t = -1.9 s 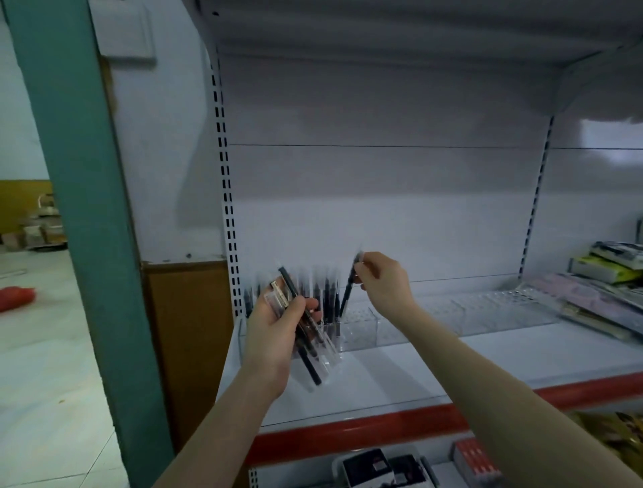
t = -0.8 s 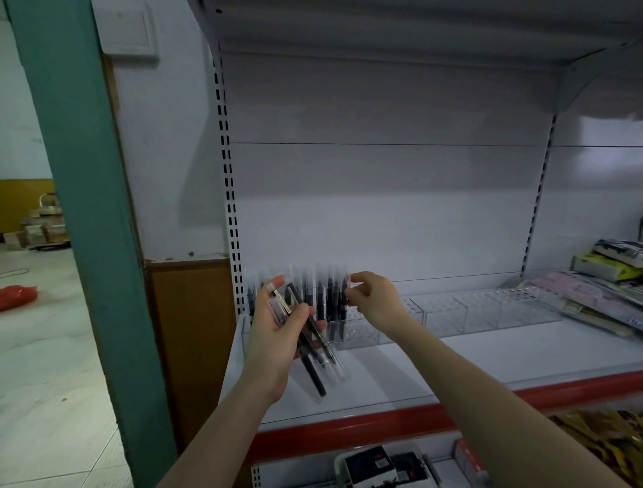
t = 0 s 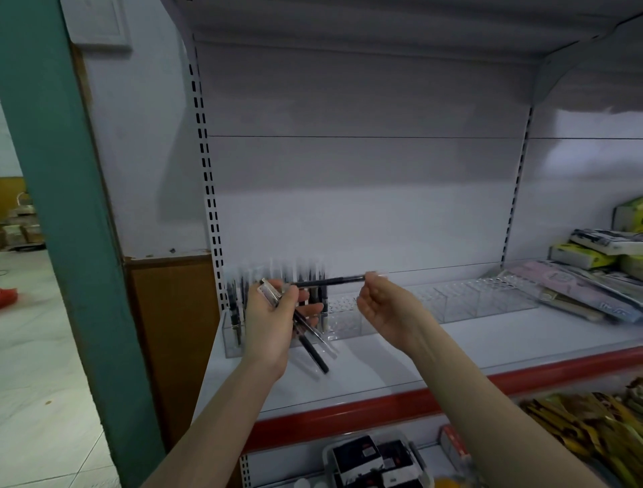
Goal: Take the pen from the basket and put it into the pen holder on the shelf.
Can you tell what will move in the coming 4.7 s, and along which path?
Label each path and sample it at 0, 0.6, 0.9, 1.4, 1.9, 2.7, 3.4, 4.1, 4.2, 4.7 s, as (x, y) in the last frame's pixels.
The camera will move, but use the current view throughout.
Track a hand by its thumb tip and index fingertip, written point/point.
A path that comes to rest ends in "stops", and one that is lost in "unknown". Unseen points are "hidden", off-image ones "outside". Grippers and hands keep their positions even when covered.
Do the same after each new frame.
bunch of black pens: (295, 322) (295, 321) (293, 318) (288, 314) (286, 311) hidden hidden hidden hidden hidden
black pen: (332, 281) (359, 276) (341, 264) (331, 284) (330, 289) hidden hidden hidden hidden hidden
black pen: hidden hidden hidden (296, 313) (298, 308) (346, 279) (340, 275) (331, 293) (331, 293) hidden
black pen: hidden hidden hidden hidden (281, 325) (292, 342) (291, 331) (302, 328) (308, 323) (335, 321)
left hand: (293, 287)/(289, 284) (293, 278)/(278, 254) (291, 280)/(278, 253) (288, 283)/(272, 254) (285, 279)/(274, 255) (295, 272)/(295, 275) (282, 282)/(281, 265) (287, 286)/(281, 269) (290, 285)/(284, 268) (321, 288)/(314, 268)
right hand: (362, 276)/(366, 278) (375, 244)/(377, 237) (351, 235)/(352, 228) (336, 260)/(334, 254) (341, 264)/(340, 258) (377, 272)/(377, 275) (352, 247)/(351, 239) (345, 263)/(345, 253) (349, 270)/(345, 269) (333, 318)/(330, 312)

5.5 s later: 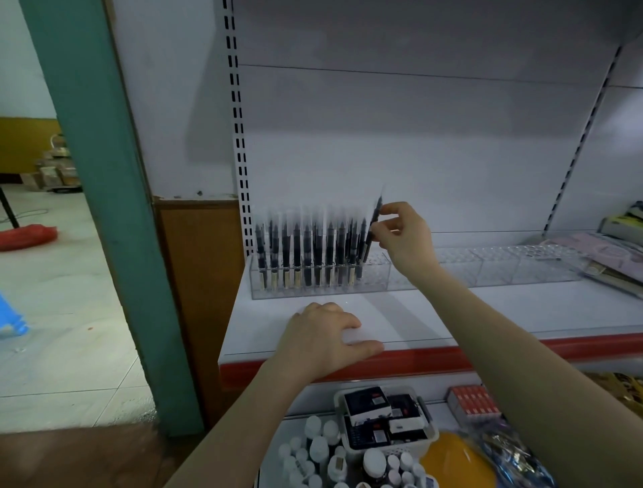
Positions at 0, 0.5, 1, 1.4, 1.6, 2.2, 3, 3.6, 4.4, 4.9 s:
black pen: (373, 227) (365, 247) (362, 249) (362, 249) (362, 249) hidden hidden hidden hidden hidden
bunch of black pens: hidden hidden hidden hidden hidden hidden hidden outside (446, 456) (388, 328)
black pen: hidden hidden hidden hidden hidden hidden hidden hidden (507, 434) (477, 274)
left hand: (380, 344)/(359, 321) (381, 344)/(360, 320) (380, 339)/(360, 319) (379, 341)/(360, 324) (384, 340)/(361, 313) outside outside outside (462, 455)/(462, 449) (398, 273)/(395, 257)
right hand: (377, 221)/(378, 210) (368, 243)/(369, 234) (373, 251)/(375, 246) (460, 288)/(455, 289) (534, 348)/(524, 351) outside outside outside (525, 423)/(522, 417) (501, 248)/(508, 242)

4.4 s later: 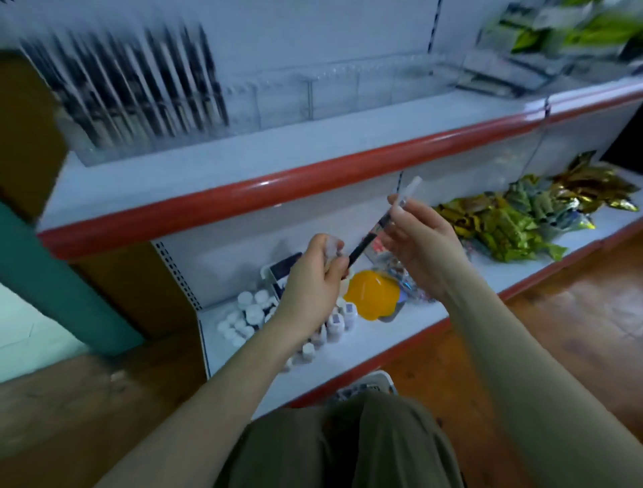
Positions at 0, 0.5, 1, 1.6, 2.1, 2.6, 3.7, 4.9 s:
bunch of black pens: (330, 257) (236, 136) (142, 74) (147, 75) (154, 82) (154, 83) (144, 84) (138, 83)
black pen: (380, 224) (332, 57) (226, 13) (216, 16) (220, 40) (224, 70) (216, 50) hidden
black pen: hidden hidden (165, 81) (171, 82) (179, 87) (187, 85) (257, 27) (227, 72)
left hand: (342, 251)/(342, 247) (228, 57)/(223, 39) outside outside (123, 7)/outside (126, 20)/outside outside (116, 34)/(95, 3)
right hand: (390, 207)/(390, 205) (350, 9)/outside outside outside outside (218, 36)/(212, 26) (255, 29)/(251, 6) (227, 56)/(228, 54)

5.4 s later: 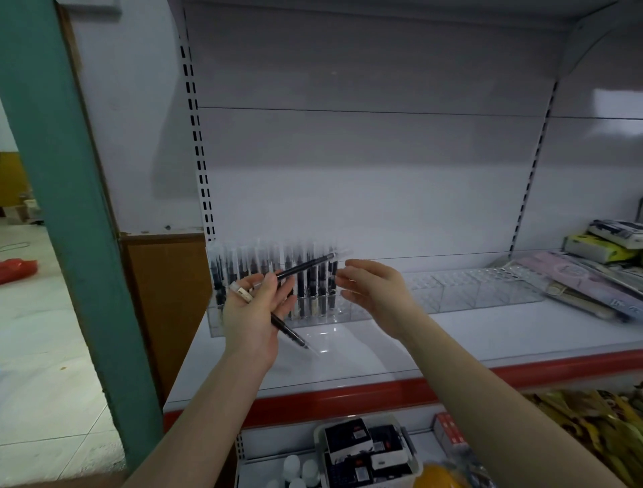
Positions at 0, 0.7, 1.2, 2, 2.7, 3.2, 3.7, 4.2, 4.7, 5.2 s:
black pen: (301, 268) (365, 257) (339, 267) (336, 279) (335, 279) hidden hidden hidden hidden hidden
black pen with beige end: (275, 320) (277, 321) (286, 319) (291, 304) (301, 290) (364, 288) (362, 250) (343, 269) (343, 276) (341, 274)
left hand: (273, 276)/(268, 276) (243, 271)/(256, 275) (255, 269)/(260, 264) (250, 280)/(251, 273) (259, 290)/(259, 285) (339, 314)/(335, 307) (381, 384)/(343, 342) (379, 383)/(343, 347) stops
right hand: (343, 271)/(342, 265) (388, 237)/(388, 237) (346, 248)/(340, 249) (342, 256)/(339, 256) (365, 261)/(361, 259) (380, 270)/(376, 270) (372, 231)/(368, 223) (347, 243)/(343, 239) (348, 256)/(344, 250) (421, 290)/(415, 288)

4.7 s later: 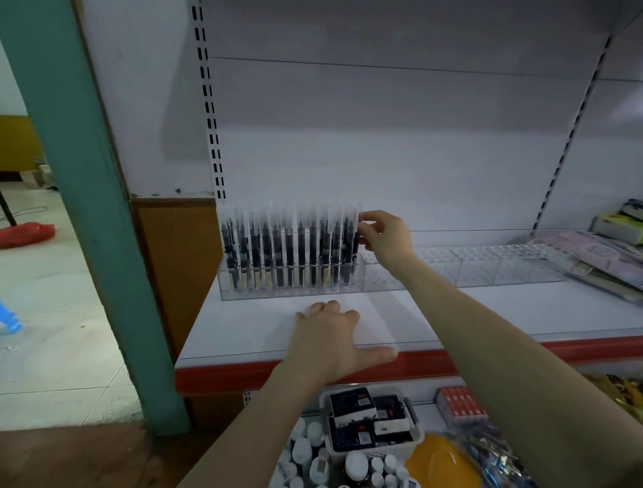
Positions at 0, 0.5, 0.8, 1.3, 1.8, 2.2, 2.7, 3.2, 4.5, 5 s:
bunch of black pens: hidden hidden hidden hidden hidden hidden outside outside (322, 343) (282, 268)
black pen with beige end: hidden hidden hidden hidden hidden hidden hidden outside (437, 437) (385, 220)
left hand: (391, 352)/(353, 318) (394, 350)/(353, 321) (416, 390)/(402, 358) outside outside outside outside outside (349, 342)/(348, 349) (301, 264)/(309, 271)
right hand: (363, 224)/(359, 219) (441, 260)/(434, 259) (518, 402)/(508, 402) outside outside outside outside outside (424, 374)/(422, 372) (402, 188)/(399, 185)

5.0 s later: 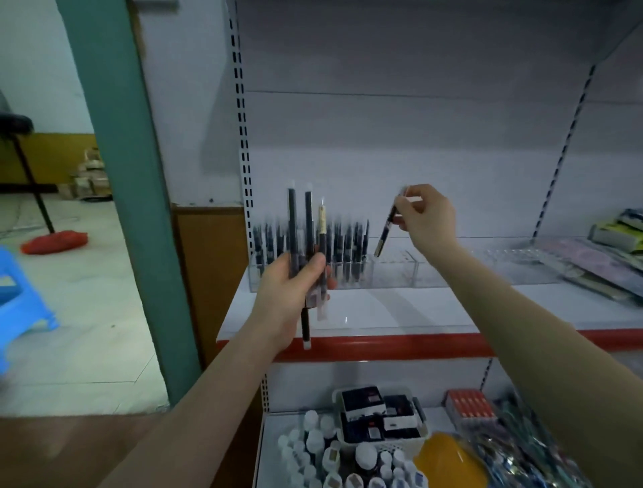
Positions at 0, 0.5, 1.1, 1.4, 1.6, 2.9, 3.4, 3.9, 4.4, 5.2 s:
bunch of black pens: (306, 257) (321, 257) (321, 255) (332, 260) (340, 266) (305, 266) (304, 267) (292, 271) (303, 265) (314, 269)
black pen with beige end: (389, 223) (372, 225) (366, 244) hidden hidden hidden hidden hidden hidden hidden
black pen: (309, 231) (324, 237) (324, 235) (339, 239) (349, 243) (390, 230) (373, 234) (368, 249) (372, 245) (372, 245)
black pen with beige end: (323, 257) (336, 254) (338, 255) (353, 264) (369, 261) (321, 259) (319, 262) (311, 265) (328, 258) (410, 246)
left hand: (320, 254)/(326, 259) (335, 257)/(340, 255) (333, 255)/(338, 250) (350, 261)/(354, 256) (361, 265)/(366, 260) (323, 258)/(327, 255) (322, 262)/(327, 257) (312, 267)/(314, 258) (327, 258)/(330, 253) (324, 244)/(332, 250)
right hand: (403, 197)/(400, 195) (379, 201)/(376, 200) (369, 222)/(375, 216) (362, 230)/(359, 240) (375, 224)/(371, 230) (397, 215)/(396, 207) (375, 226)/(374, 221) (369, 239)/(371, 233) (342, 285)/(344, 275) (431, 225)/(432, 232)

